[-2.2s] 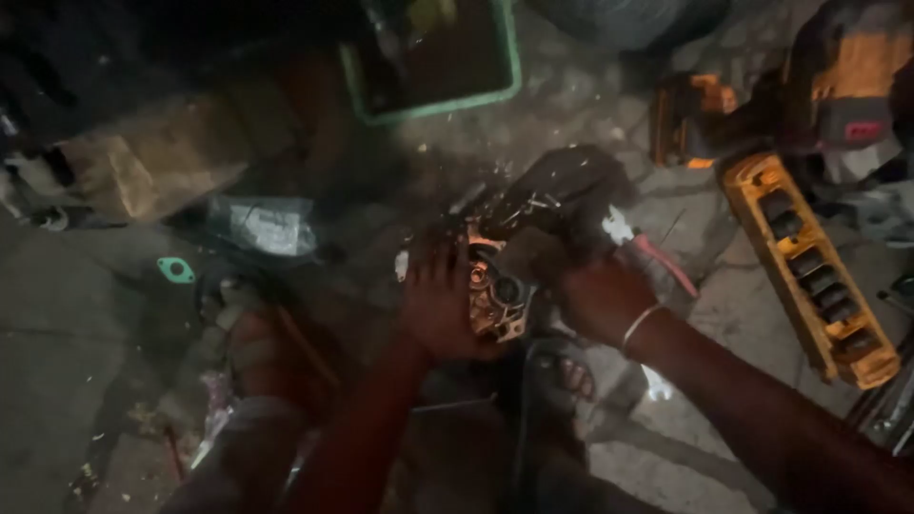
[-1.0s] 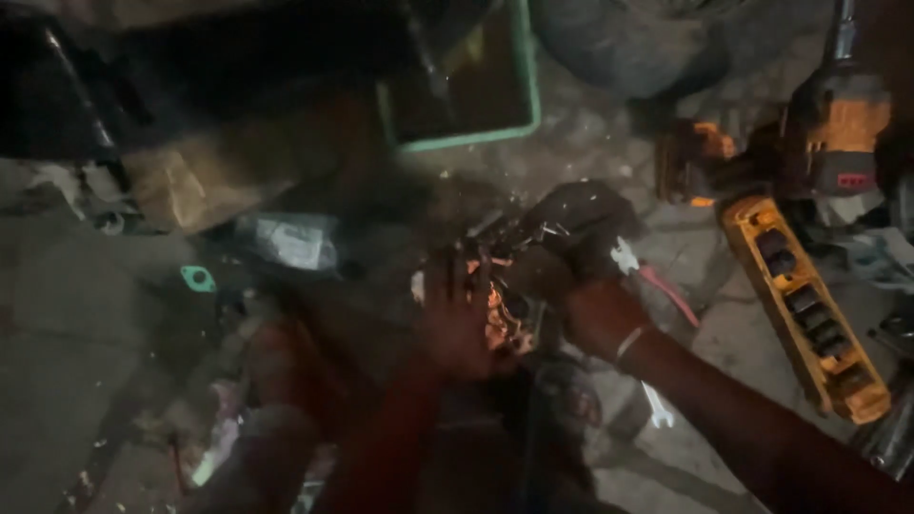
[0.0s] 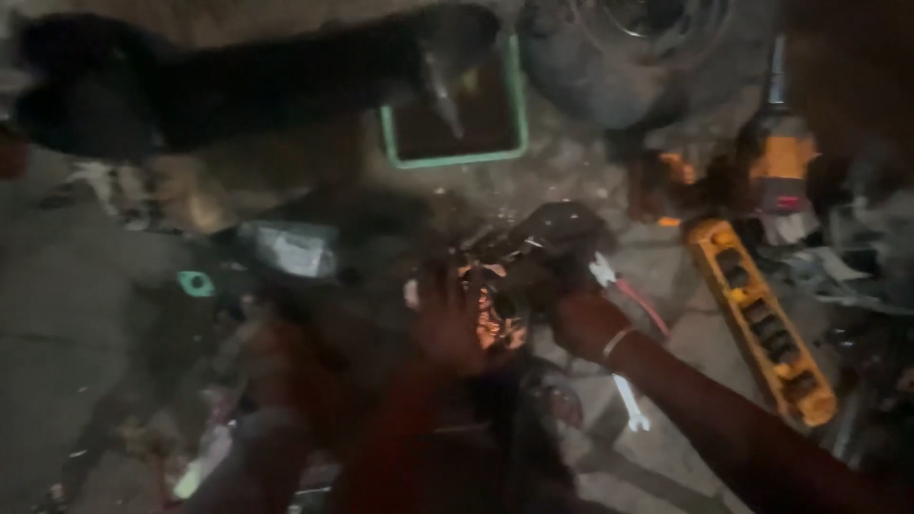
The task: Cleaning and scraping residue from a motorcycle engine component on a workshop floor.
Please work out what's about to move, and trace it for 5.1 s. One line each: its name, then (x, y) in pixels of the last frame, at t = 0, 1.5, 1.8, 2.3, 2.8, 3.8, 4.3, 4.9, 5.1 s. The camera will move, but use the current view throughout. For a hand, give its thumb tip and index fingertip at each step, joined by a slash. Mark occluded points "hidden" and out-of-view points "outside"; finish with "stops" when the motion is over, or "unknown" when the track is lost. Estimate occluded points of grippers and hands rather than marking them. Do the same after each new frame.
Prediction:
red-handled wide scraper: (550, 294) (547, 291) (535, 279) (550, 285) (546, 277) (560, 286) (531, 266) (550, 295) (543, 295)
left hand: (512, 342)/(477, 267) (523, 336)/(451, 275) (519, 336)/(450, 275) (523, 332)/(449, 270) (522, 333)/(450, 269) (521, 318)/(449, 261) (524, 334)/(453, 271) (541, 339)/(465, 275) (529, 335)/(465, 275)
right hand: (558, 320)/(547, 298) (565, 329)/(569, 319) (555, 310)/(556, 298) (565, 300)/(528, 277) (567, 310)/(566, 304) (567, 305)/(543, 284) (547, 296)/(542, 284) (569, 327)/(548, 301) (559, 334)/(567, 322)

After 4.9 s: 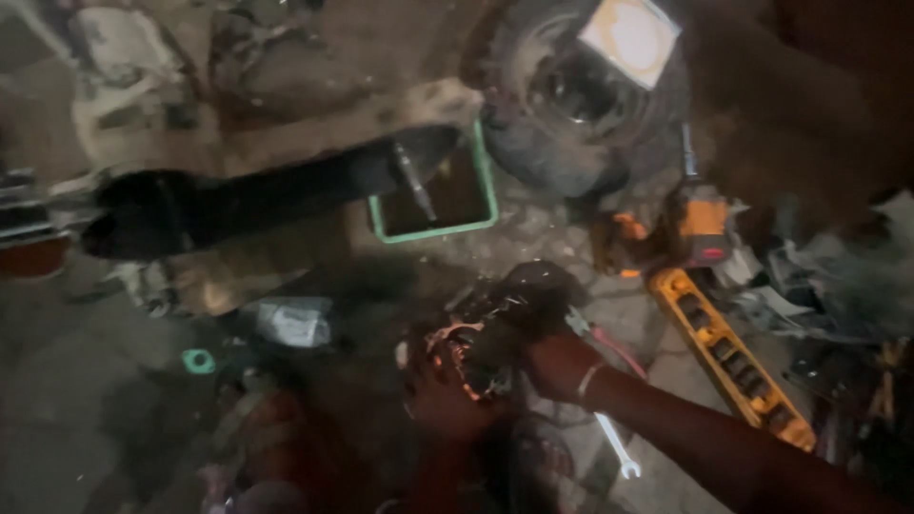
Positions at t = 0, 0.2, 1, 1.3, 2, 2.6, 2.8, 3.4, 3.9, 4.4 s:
red-handled wide scraper: (520, 348) (516, 349) (578, 350) (523, 327) (525, 332) (564, 319) (592, 382) (585, 355) (579, 330) (548, 319)
left hand: (516, 389)/(442, 337) (505, 387)/(443, 337) (502, 389)/(435, 333) (507, 393)/(434, 338) (504, 390)/(432, 339) (506, 392)/(428, 340) (492, 407)/(437, 335) (485, 420)/(433, 346) (480, 407)/(428, 333) (484, 412)/(432, 330)
right hand: (540, 376)/(519, 354) (534, 384)/(540, 372) (576, 364)/(572, 362) (533, 358)/(537, 351) (536, 359)/(547, 348) (554, 337)/(544, 310) (599, 409)/(580, 363) (759, 370)/(744, 341) (602, 297)/(564, 312) (570, 286)/(543, 312)

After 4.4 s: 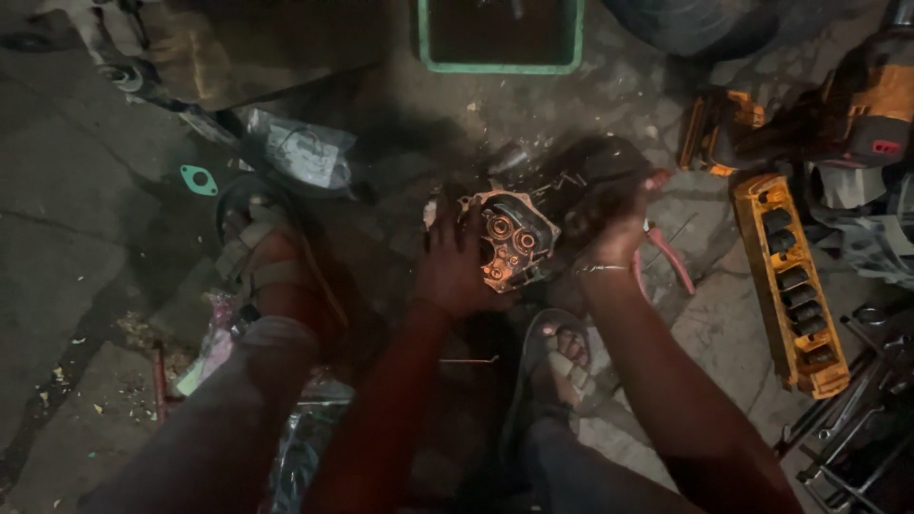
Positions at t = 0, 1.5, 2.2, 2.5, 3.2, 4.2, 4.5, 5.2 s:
red-handled wide scraper: (614, 214) (592, 206) (587, 256) (583, 250) (516, 207) (449, 243) (474, 181) (490, 161)
left hand: (510, 301)/(471, 198) (516, 297)/(471, 198) (500, 300)/(474, 200) (502, 301)/(473, 200) (498, 298)/(488, 213) (476, 283)/(465, 217) (478, 283)/(456, 209) (475, 283)/(461, 196)
right hand: (658, 177)/(611, 204) (606, 169)/(585, 198) (564, 248)/(569, 230) (564, 230)/(570, 221) (499, 224)/(498, 196) (446, 253)/(446, 209) (450, 200)/(460, 163) (462, 167)/(478, 138)

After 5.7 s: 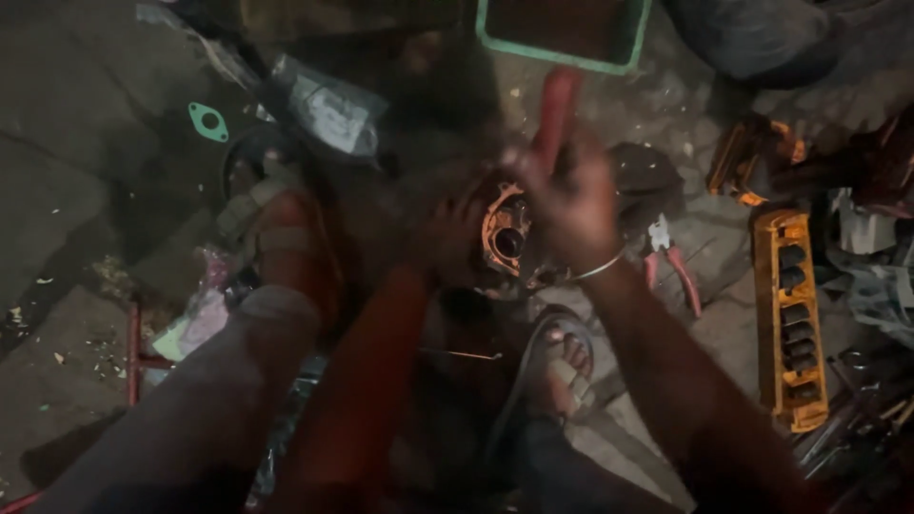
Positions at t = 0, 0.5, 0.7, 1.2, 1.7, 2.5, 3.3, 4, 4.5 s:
metal engine casing cover: (528, 233) (536, 225) (533, 229) (534, 238) (530, 244) (548, 286) (540, 253) (550, 252) (551, 260)
red-handled wide scraper: (547, 157) (530, 183) (604, 159) (798, 301) (592, 315) (641, 393) (616, 321) (609, 342) (634, 355)
left hand: (498, 288)/(487, 193) (494, 284)/(496, 197) (491, 282)/(494, 196) (513, 299)/(487, 224) (527, 296)/(505, 227) (529, 304)/(509, 242) (533, 299)/(511, 230) (531, 304)/(508, 229) (530, 303)/(495, 218)
right hand: (509, 151)/(527, 150) (513, 202)/(534, 166) (575, 166)/(596, 158) (770, 280)/(741, 270) (622, 320)/(598, 316) (564, 335)/(564, 313) (574, 313)/(566, 283) (581, 353)/(577, 321) (582, 339)/(573, 310)

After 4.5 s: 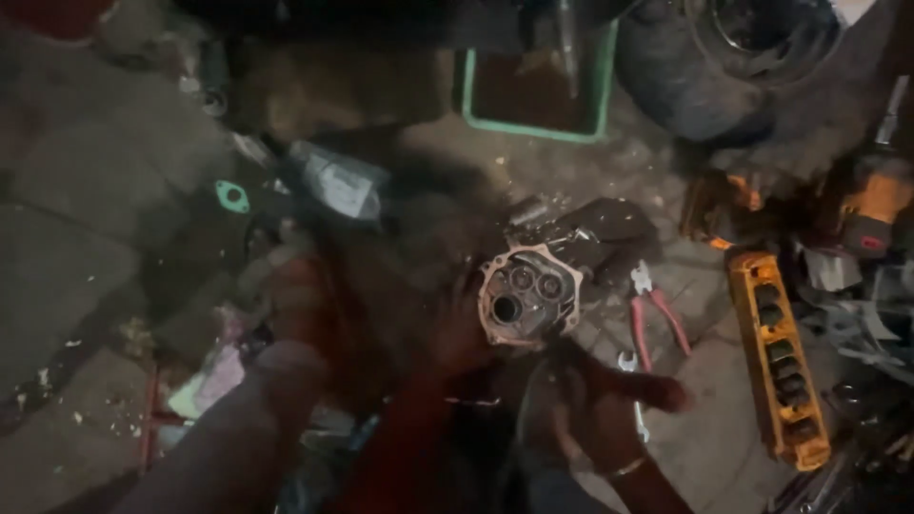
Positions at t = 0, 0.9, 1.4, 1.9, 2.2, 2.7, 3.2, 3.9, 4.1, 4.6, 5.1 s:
metal engine casing cover: (528, 296) (518, 295) (518, 294) (515, 287) (518, 284) (512, 282) (515, 298) (512, 299) (511, 289) (515, 295) (509, 299)
red-handled wide scraper: (607, 380) (572, 372) (576, 377) (628, 357) (606, 353) (616, 357) (642, 382) (597, 371) (633, 375) (622, 382) (601, 394)
left hand: (511, 336)/(477, 260) (501, 327)/(475, 265) (501, 339)/(470, 271) (495, 338)/(464, 281) (493, 345)/(461, 278) (492, 340)/(460, 271) (490, 344)/(462, 277) (487, 351)/(457, 285) stops
right hand: (560, 367)/(550, 341) (554, 382)/(556, 362) (553, 379)/(557, 367) (566, 381)/(578, 350) (569, 388)/(580, 358) (546, 385)/(570, 352) (555, 392)/(569, 361) (537, 394)/(546, 370) (569, 369)/(553, 366) (538, 398)/(551, 367) (537, 385)/(552, 355)

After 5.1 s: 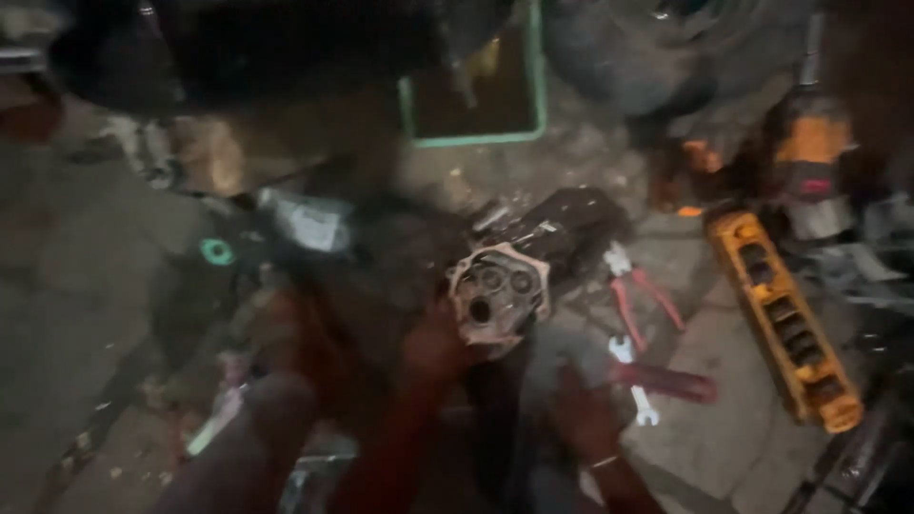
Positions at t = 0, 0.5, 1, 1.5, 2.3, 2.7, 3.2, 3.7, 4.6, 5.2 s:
red-handled wide scraper: (620, 371) (597, 359) (598, 349) (587, 314) (714, 334) (820, 332) (653, 317) (591, 299) (536, 259) (500, 259)
left hand: (482, 344)/(448, 289) (489, 346)/(448, 287) (489, 346)/(447, 289) (492, 348)/(444, 284) (485, 349)/(443, 277) (455, 357)/(456, 282) (492, 361)/(482, 262) (499, 349)/(466, 256) (500, 344)/(461, 252) (494, 350)/(483, 272)
right hand: (554, 373)/(564, 341) (548, 362)/(545, 349) (546, 351)/(547, 343) (547, 340)/(541, 327) (644, 356)/(656, 307) (799, 317)/(793, 310) (650, 296)/(650, 279) (574, 284)/(582, 274) (517, 254)/(516, 249) (484, 265)/(479, 262)

